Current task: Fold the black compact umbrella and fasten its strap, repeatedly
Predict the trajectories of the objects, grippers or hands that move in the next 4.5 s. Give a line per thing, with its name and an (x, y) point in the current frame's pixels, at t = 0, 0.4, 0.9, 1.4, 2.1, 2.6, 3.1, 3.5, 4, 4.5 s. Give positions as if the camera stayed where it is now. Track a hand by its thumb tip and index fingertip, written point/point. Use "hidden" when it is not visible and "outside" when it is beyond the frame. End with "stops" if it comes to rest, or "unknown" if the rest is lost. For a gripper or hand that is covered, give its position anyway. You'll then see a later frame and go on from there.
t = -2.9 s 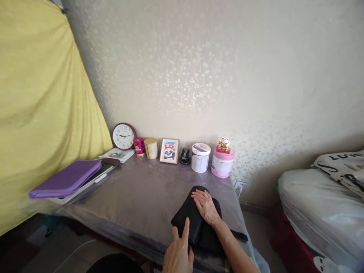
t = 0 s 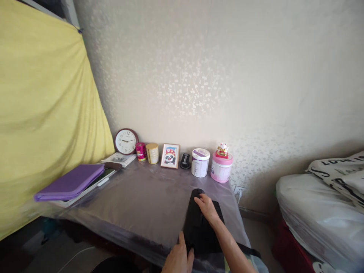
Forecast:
left hand: (189, 249)/(181, 232) (189, 251)/(181, 232) (188, 257)/(192, 224) (185, 254)/(193, 225) (186, 251)/(188, 223) (187, 249)/(188, 222) (186, 250)/(188, 222) (185, 253)/(187, 223) (184, 250)/(189, 228) (190, 250)/(189, 232)

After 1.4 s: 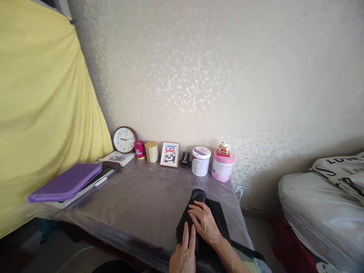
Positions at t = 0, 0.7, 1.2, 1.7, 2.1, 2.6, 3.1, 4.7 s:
left hand: (186, 257)/(194, 227) (187, 254)/(189, 224) (188, 253)/(189, 224) (187, 254)/(189, 224) (186, 256)/(188, 225) (184, 254)/(189, 229) (191, 254)/(190, 234) (185, 257)/(188, 224)
right hand: (192, 214)/(187, 213) (203, 188)/(200, 189) (222, 212)/(219, 216) (216, 210)/(217, 209) (207, 203)/(207, 206) (192, 199)/(193, 197) (189, 203)/(188, 206) (223, 208)/(220, 209)

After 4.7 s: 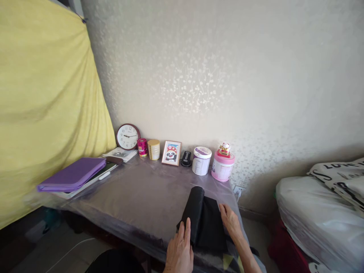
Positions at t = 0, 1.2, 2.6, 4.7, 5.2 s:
left hand: (184, 249)/(188, 219) (183, 250)/(188, 223) (182, 249)/(189, 221) (192, 240)/(181, 211) (189, 245)/(183, 215)
right hand: (222, 206)/(219, 207) (192, 200)/(194, 195) (191, 213)/(185, 212) unknown

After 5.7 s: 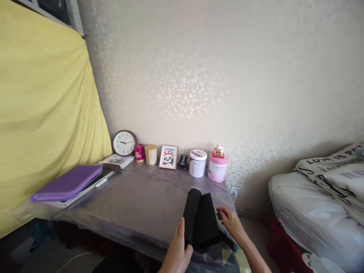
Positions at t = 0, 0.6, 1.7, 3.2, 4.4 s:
left hand: (187, 248)/(182, 218) (188, 249)/(182, 219) (187, 256)/(188, 226) (180, 254)/(184, 222) (182, 253)/(184, 227)
right hand: (218, 213)/(215, 214) (209, 209)/(207, 208) (184, 207)/(182, 212) (217, 204)/(215, 206) (184, 207)/(185, 203)

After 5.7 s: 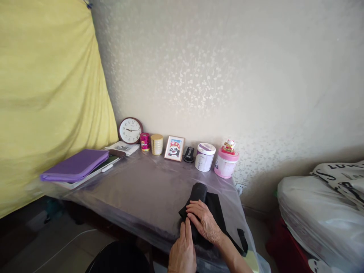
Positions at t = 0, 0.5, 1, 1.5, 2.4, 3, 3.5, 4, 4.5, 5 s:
right hand: (190, 215)/(185, 213) (192, 190)/(189, 194) (222, 200)/(219, 201) (214, 209)/(214, 207) (190, 200)/(190, 197) (185, 209)/(181, 210) (190, 204)/(184, 206) (192, 186)/(189, 189) (217, 196)/(212, 196) (215, 201)/(213, 199)

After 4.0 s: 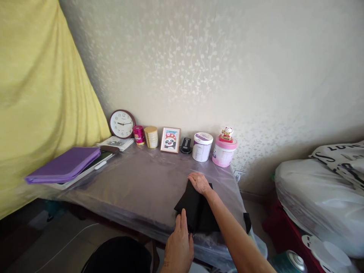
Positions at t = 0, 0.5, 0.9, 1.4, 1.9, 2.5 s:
right hand: (190, 177)/(187, 181) (215, 185)/(211, 186) (213, 191)/(211, 189) (207, 193)/(203, 191) unknown

